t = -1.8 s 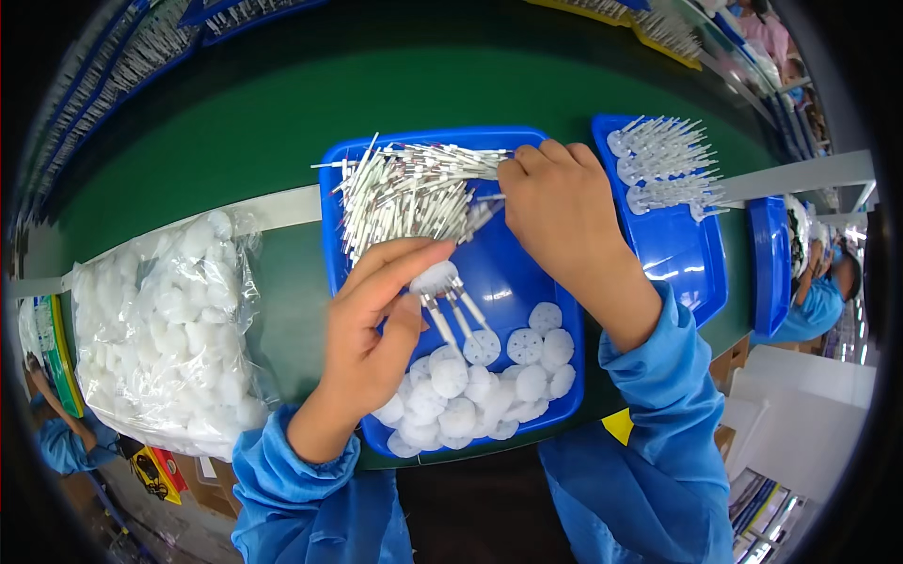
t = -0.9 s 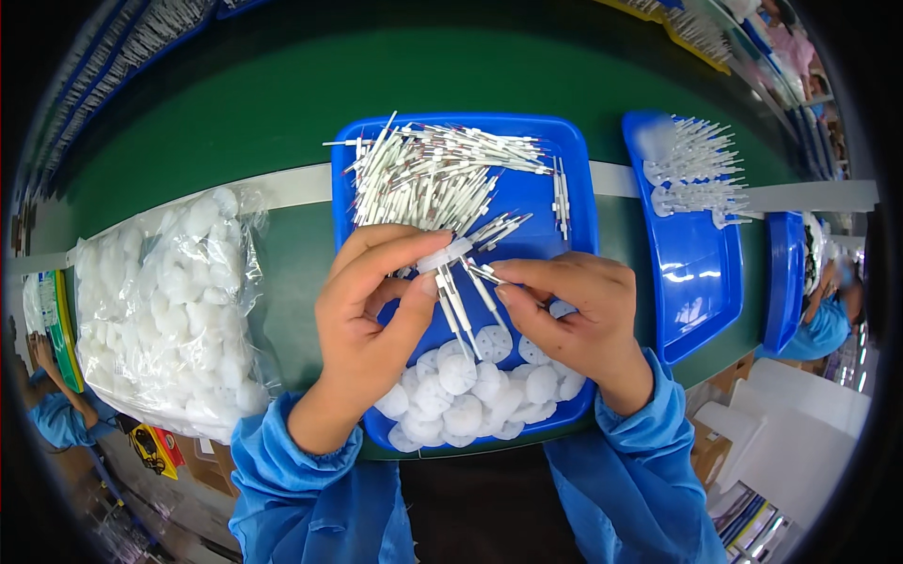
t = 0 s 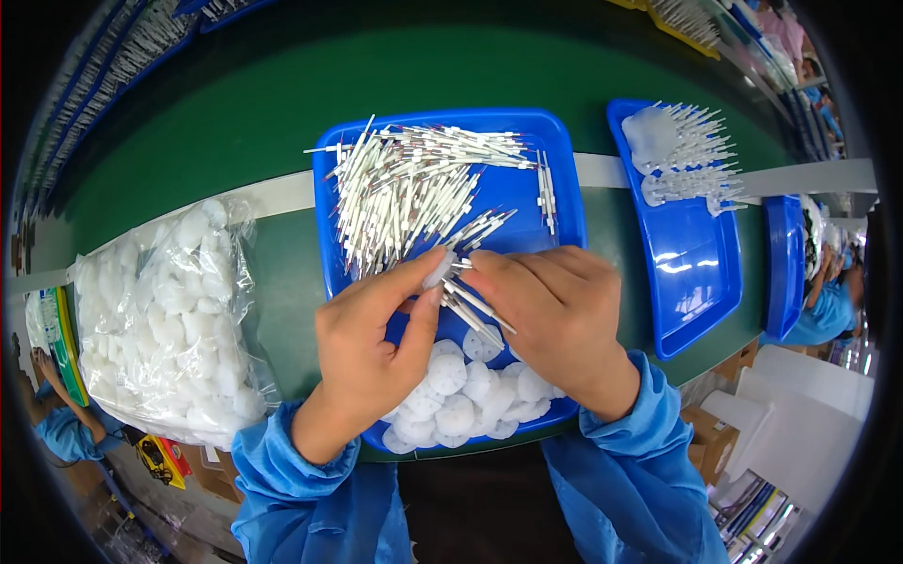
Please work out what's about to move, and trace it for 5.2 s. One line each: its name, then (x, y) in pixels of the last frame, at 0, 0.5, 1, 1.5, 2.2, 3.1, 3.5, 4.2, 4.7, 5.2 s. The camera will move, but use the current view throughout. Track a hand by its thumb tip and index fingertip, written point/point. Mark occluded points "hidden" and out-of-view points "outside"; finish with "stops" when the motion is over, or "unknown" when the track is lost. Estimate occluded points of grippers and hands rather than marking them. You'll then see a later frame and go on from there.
white perforated plastic disc: (439, 268) (444, 279) (451, 284) (459, 294) (492, 277) (489, 288) (703, 216) (709, 209) stops
white perforated plastic disc: (481, 343) (481, 343) (481, 343) (481, 343) (481, 343) (481, 343) (481, 343) (481, 343) (482, 337) (453, 220)
thin white wired stick: hidden hidden hidden hidden hidden hidden hidden hidden (482, 230) (507, 236)
left hand: (433, 293)/(437, 252) (462, 310)/(447, 250) (469, 313)/(464, 251) (472, 317)/(466, 263) (437, 302)/(443, 226) (453, 288)/(463, 278) (414, 330)/(435, 319) (451, 370)/(459, 329) (480, 341)/(482, 322) (446, 237)/(443, 193)
right hand: (479, 283)/(483, 263) (487, 280)/(485, 247) (488, 291)/(487, 259) (492, 302)/(490, 264) (525, 290)/(519, 278) (502, 293)/(505, 281) (700, 232)/(706, 236) (546, 264)/(543, 250) (508, 233)/(505, 225) (490, 243)/(494, 220)

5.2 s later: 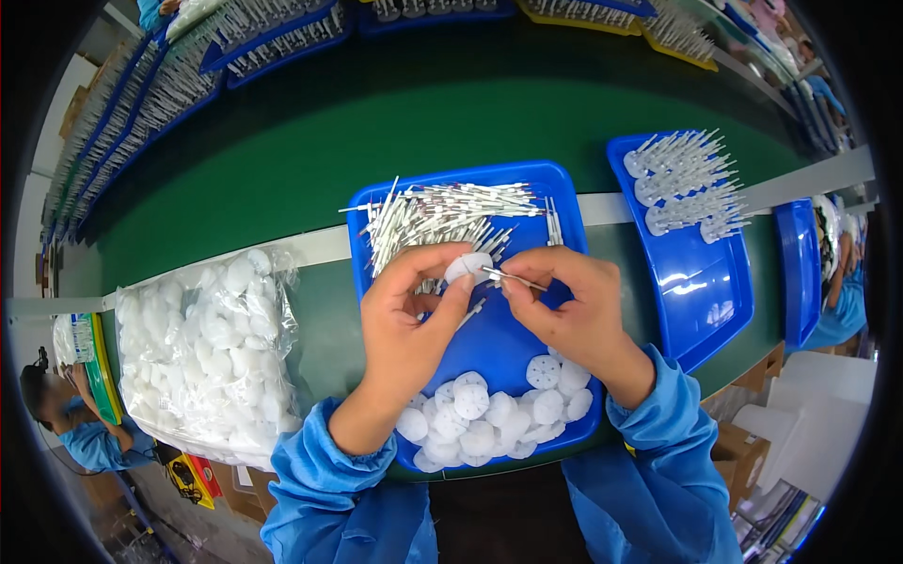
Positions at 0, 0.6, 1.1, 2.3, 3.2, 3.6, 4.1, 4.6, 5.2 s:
white perforated plastic disc: (468, 268) (457, 261) (475, 278) (486, 298) (441, 304) (435, 274) (443, 280) (456, 290) (451, 281)
thin white wired stick: (516, 279) (493, 272) (498, 274) hidden (477, 340) (465, 319) (475, 322) (489, 335) (486, 311)
thin white wired stick: hidden hidden hidden hidden hidden (503, 268) (497, 270) (513, 290) (484, 284)
left hand: (464, 282)/(459, 244) (454, 278)/(455, 235) (469, 290)/(477, 253) (486, 315)/(497, 278) (462, 317)/(459, 273) (440, 285)/(435, 242) (445, 290)/(445, 252) (457, 301)/(455, 261) (451, 298)/(460, 262)
right hand: (502, 286)/(504, 266) (502, 292)/(502, 274) (497, 286)/(511, 276) (496, 311)/(505, 276) (534, 276)/(536, 266) (538, 269)/(535, 259) (522, 274)/(519, 265) (499, 299)/(502, 284) (491, 304)/(496, 289)

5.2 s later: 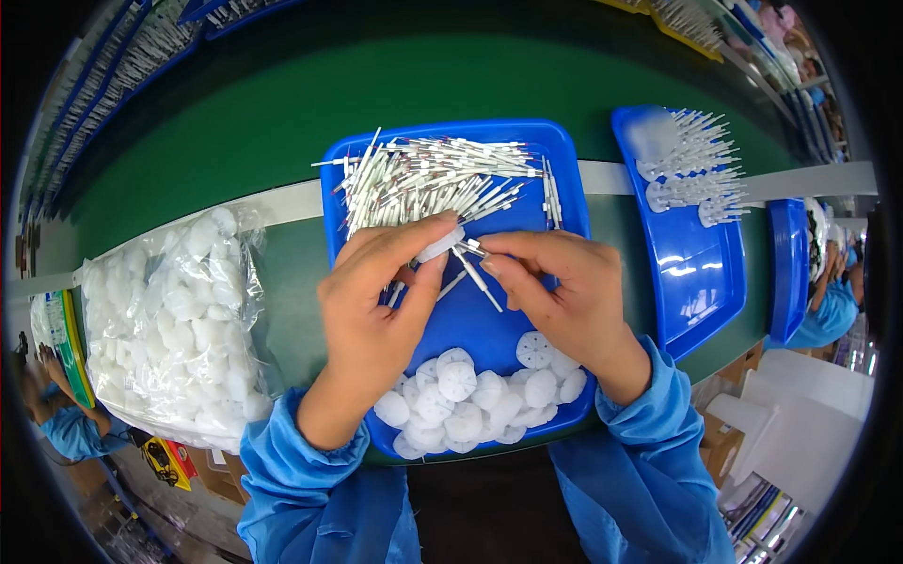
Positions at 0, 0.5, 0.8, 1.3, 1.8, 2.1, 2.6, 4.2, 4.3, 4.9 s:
white perforated plastic disc: (440, 244) (453, 260) (456, 256) (470, 267) (479, 275) (490, 284) (450, 248) (462, 259) (466, 264) (480, 277)
thin white wired stick: (477, 250) (477, 247) (488, 253) hidden hidden hidden (482, 293) hidden hidden hidden
thin white wired stick: hidden hidden hidden hidden hidden (500, 236) (510, 248) (488, 252) (491, 256) (466, 277)
left hand: (438, 264)/(451, 222) (447, 285)/(453, 238) (466, 285)/(450, 226) (468, 289)/(475, 241) (470, 289)/(488, 251) (477, 304)/(506, 262) (445, 264)/(450, 215) (467, 292)/(455, 231) (468, 294)/(456, 233) (470, 295)/(488, 251)
right hand: (483, 272)/(491, 256) (481, 265)/(491, 252) (490, 264)/(492, 238) (489, 278)/(490, 237) (491, 288)/(494, 249) (512, 265)/(516, 253) (519, 258)/(511, 239) (489, 266)/(495, 243) (492, 264)/(496, 239) (491, 292)/(495, 248)

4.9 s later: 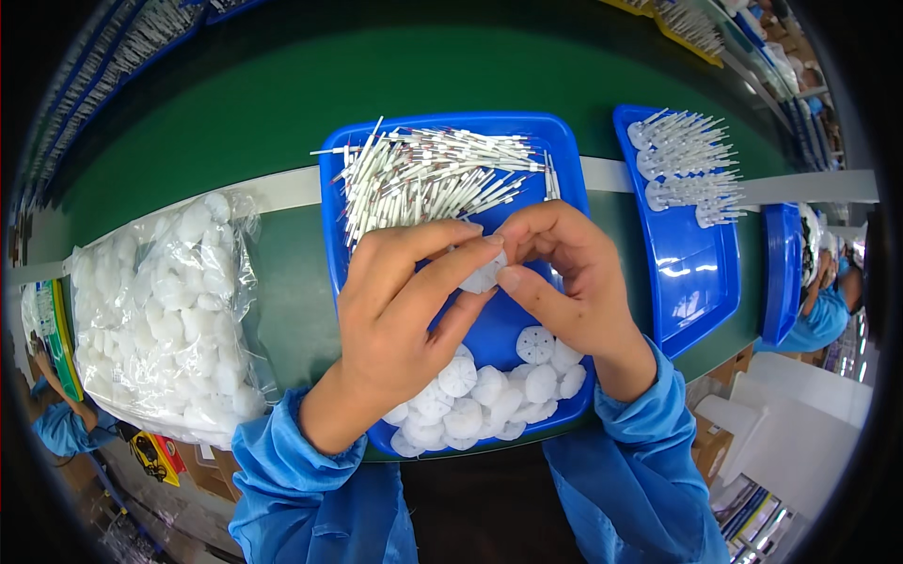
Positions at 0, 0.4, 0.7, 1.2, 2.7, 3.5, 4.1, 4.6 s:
white perforated plastic disc: (481, 268) (492, 280) (395, 231) (438, 235) (455, 245) (471, 261) (483, 269) (486, 273)
thin white wired stick: (467, 267) (450, 280) (436, 292) (477, 285) hidden hidden hidden hidden
thin white wired stick: hidden hidden hidden (521, 248) (483, 241) hidden hidden hidden
left hand: (470, 287)/(492, 241) (481, 299)/(498, 249) (404, 240)/(411, 207) (422, 246)/(441, 193) (446, 267)/(457, 232) (469, 292)/(476, 237) (474, 292)/(490, 244) (491, 308)/(491, 246)
right hand: (492, 284)/(497, 239) (502, 259)/(502, 239) (470, 291)/(464, 281) (503, 260)/(517, 237) (487, 256)/(500, 248) (492, 271)/(492, 232) (505, 271)/(506, 242) (518, 252)/(524, 236)

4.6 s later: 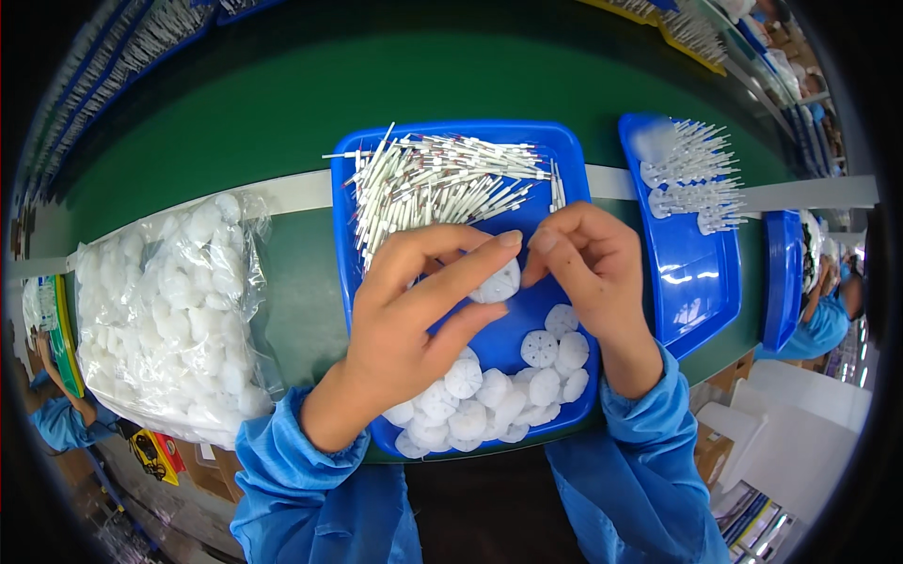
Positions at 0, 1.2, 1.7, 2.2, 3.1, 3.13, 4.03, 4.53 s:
white perforated plastic disc: (494, 278) (447, 231) (462, 246) (459, 254) (485, 275) (485, 275) (494, 297) (493, 309)
left hand: (498, 312)/(499, 251) (435, 255)/(446, 213) (453, 266)/(470, 227) (455, 280)/(459, 239) (473, 297)/(495, 251) (474, 295)/(497, 250) (452, 310)/(492, 251) (459, 315)/(468, 304)
right hand: (524, 257)/(531, 242) (511, 269)/(507, 248) (491, 266)/(505, 255) (492, 270)/(499, 252) (494, 289)/(501, 246) (496, 291)/(502, 245) (524, 309)/(522, 289) (510, 318)/(508, 300)

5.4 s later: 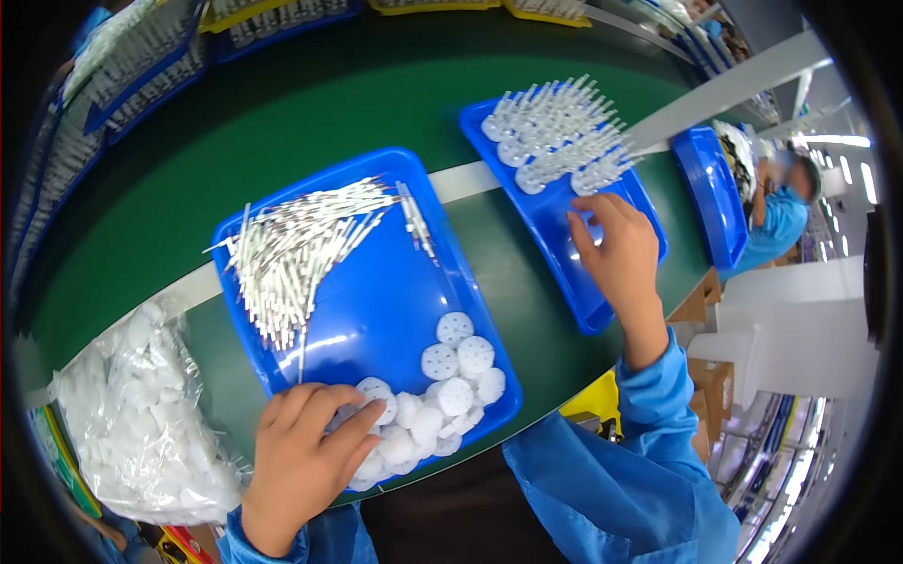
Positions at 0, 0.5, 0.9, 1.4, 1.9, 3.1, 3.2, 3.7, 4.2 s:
white perforated plastic disc: (374, 396) (383, 393) (352, 349) (307, 275) (313, 281) (326, 291) (326, 292) (330, 296) (340, 304)
thin white wired stick: hidden hidden hidden (377, 233) (370, 290) (345, 277) (339, 277) (357, 280) hidden
left hand: (368, 446)/(376, 410) (373, 423)/(376, 382) (375, 407)/(397, 374) (313, 303)/(303, 270) (312, 295)/(302, 258) (333, 307)/(322, 267) (334, 312)/(319, 272) (348, 320)/(317, 269) (348, 317)/(337, 282)
right hand: (566, 222)/(574, 214) (431, 323)/(409, 282) (405, 259)/(402, 244) (389, 238)/(379, 232) (363, 292)/(346, 279) (352, 287)/(358, 276) (346, 290)/(352, 282) (359, 303)/(346, 266) (356, 313)/(345, 273)

